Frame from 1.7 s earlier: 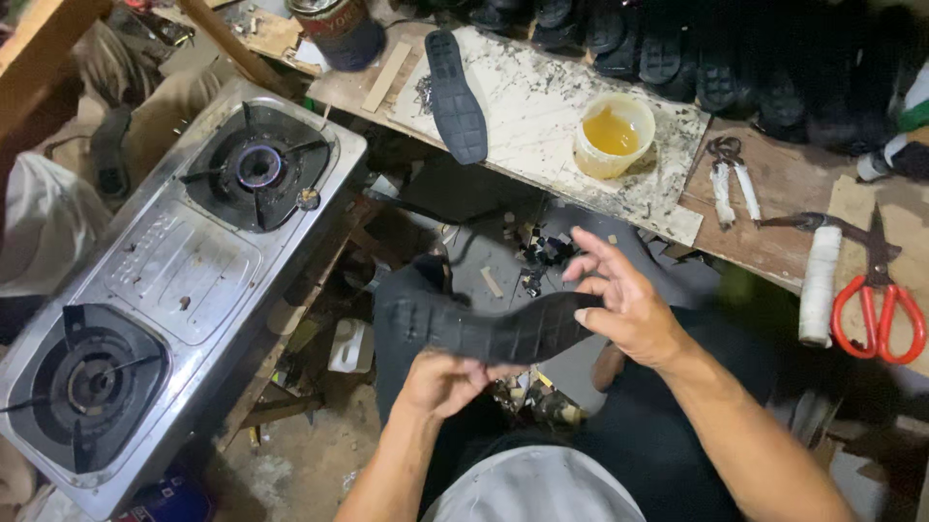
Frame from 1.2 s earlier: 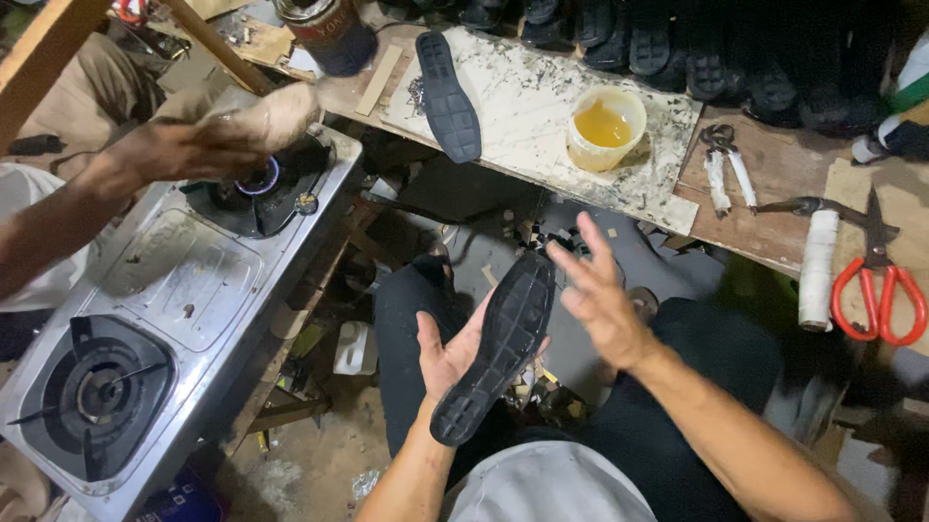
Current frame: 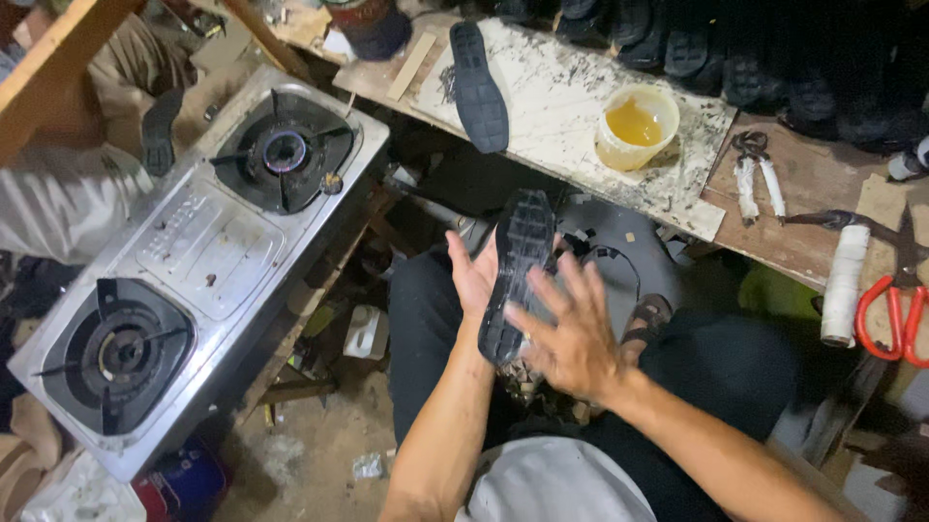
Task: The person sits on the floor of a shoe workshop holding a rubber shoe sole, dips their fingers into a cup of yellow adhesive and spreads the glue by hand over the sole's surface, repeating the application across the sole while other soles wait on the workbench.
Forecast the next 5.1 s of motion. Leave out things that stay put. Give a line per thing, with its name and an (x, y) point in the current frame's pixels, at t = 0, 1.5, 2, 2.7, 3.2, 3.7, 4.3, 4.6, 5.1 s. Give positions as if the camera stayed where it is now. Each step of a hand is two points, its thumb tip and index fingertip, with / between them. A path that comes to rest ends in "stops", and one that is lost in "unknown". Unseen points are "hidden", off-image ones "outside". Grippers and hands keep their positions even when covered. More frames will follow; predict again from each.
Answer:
black rubber shoe sole: (518, 276) hidden hidden hidden hidden outside stops
black rubber shoe sole: (478, 88) (478, 88) (478, 88) (478, 88) (478, 88) (478, 88) (500, 58) (512, 218) (502, 320)
left hand: (445, 231)/(528, 207) (402, 249)/(419, 240) (416, 294)/(421, 303) (462, 251)/(463, 259) (453, 243)/(453, 238) (449, 295)/(447, 294) (461, 270)/(454, 274) (509, 285)/(462, 240) (503, 302)/(519, 304)
right hand: (512, 360)/(505, 317) (600, 346)/(624, 302) (557, 225)/(578, 202) (518, 154)/(530, 124) (485, 178)/(485, 149) (507, 262)/(496, 241) (547, 73)/(539, 31) (545, 218)/(544, 174) (595, 171)/(616, 126)

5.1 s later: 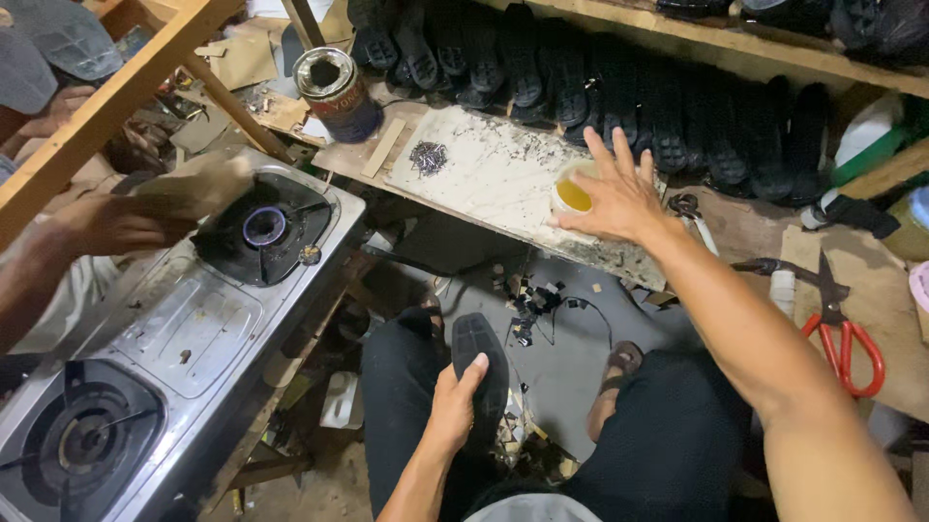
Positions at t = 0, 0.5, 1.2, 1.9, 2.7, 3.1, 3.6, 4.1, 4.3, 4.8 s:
black rubber shoe sole: (480, 377) (482, 356) (494, 372) (494, 368) (493, 370) (473, 371) (471, 381) (494, 360) (492, 347) (461, 325)
left hand: (480, 359)/(496, 360) (472, 338)/(488, 326) (480, 351)/(495, 328) (489, 376)/(497, 341) (487, 372)/(496, 341) (473, 384)/(481, 350) (473, 396)/(481, 358) (494, 378)/(500, 337) (495, 376)/(504, 334) (470, 342)/(464, 310)
right hand: (556, 231)/(571, 191) (563, 292)/(552, 280) (545, 369)/(506, 357) (545, 374)/(509, 350) (546, 360)/(511, 359) (575, 264)/(564, 241) (577, 222)/(594, 206) (545, 385)/(506, 370) (549, 377)/(509, 362) (539, 381)/(509, 364)

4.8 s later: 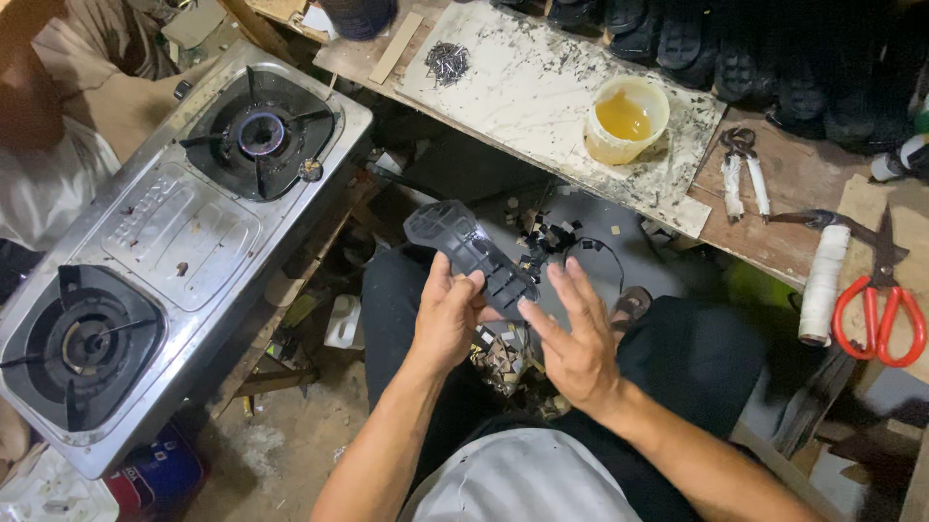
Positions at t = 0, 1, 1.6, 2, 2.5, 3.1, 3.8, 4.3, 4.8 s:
black rubber shoe sole: (472, 258) (519, 313) (493, 306) (499, 312) (505, 313) (507, 311) (491, 313) (492, 307) (504, 305)
left hand: (479, 276)/(475, 243) (518, 353)/(522, 300) (485, 326)/(499, 277) (491, 328)/(511, 278) (500, 332)/(519, 279) (500, 323)/(517, 286) (487, 331)/(492, 286) (488, 327)/(499, 277) (497, 336)/(513, 281)
right hand: (548, 322)/(519, 302) (544, 267)/(528, 210) (608, 161)/(630, 145) (549, 276)/(505, 259) (564, 279)/(524, 269) (553, 285)/(510, 282) (592, 165)/(617, 116) (567, 275)/(550, 251) (562, 324)/(526, 324)

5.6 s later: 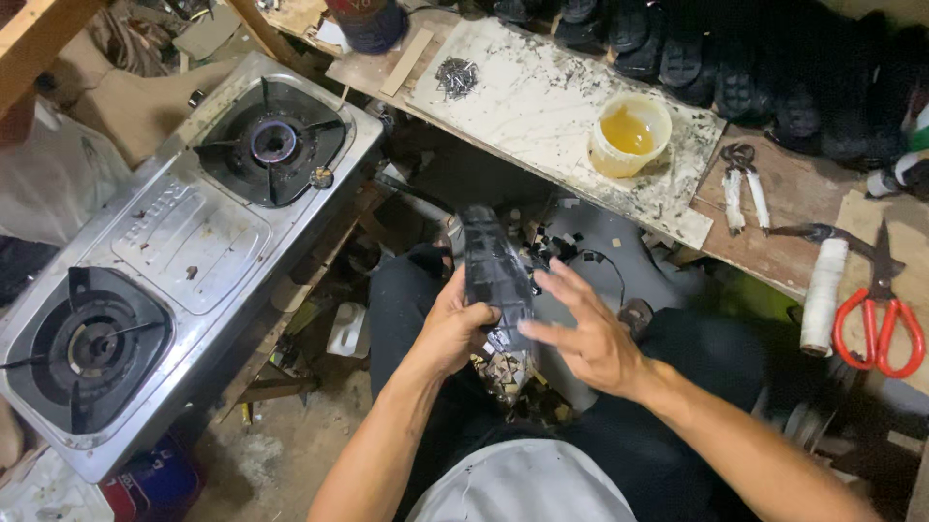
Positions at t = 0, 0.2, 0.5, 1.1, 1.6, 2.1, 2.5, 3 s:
black rubber shoe sole: (496, 278) (503, 281) (491, 268) (489, 268) (503, 312) (477, 343) (480, 333) (486, 327)
left hand: (496, 315)/(498, 259) (499, 306)/(500, 249) (496, 293)/(487, 242) (498, 296)/(485, 243) (471, 347)/(500, 295) (428, 321)/(499, 289) (402, 315)/(493, 275) (408, 290)/(507, 260)
right hand: (558, 326)/(522, 321) (564, 325)/(533, 308) (562, 318)/(524, 308) (570, 313)/(527, 308) (567, 312)/(560, 239) (604, 183)/(621, 149) (565, 266)/(542, 246) (516, 349)/(499, 314)

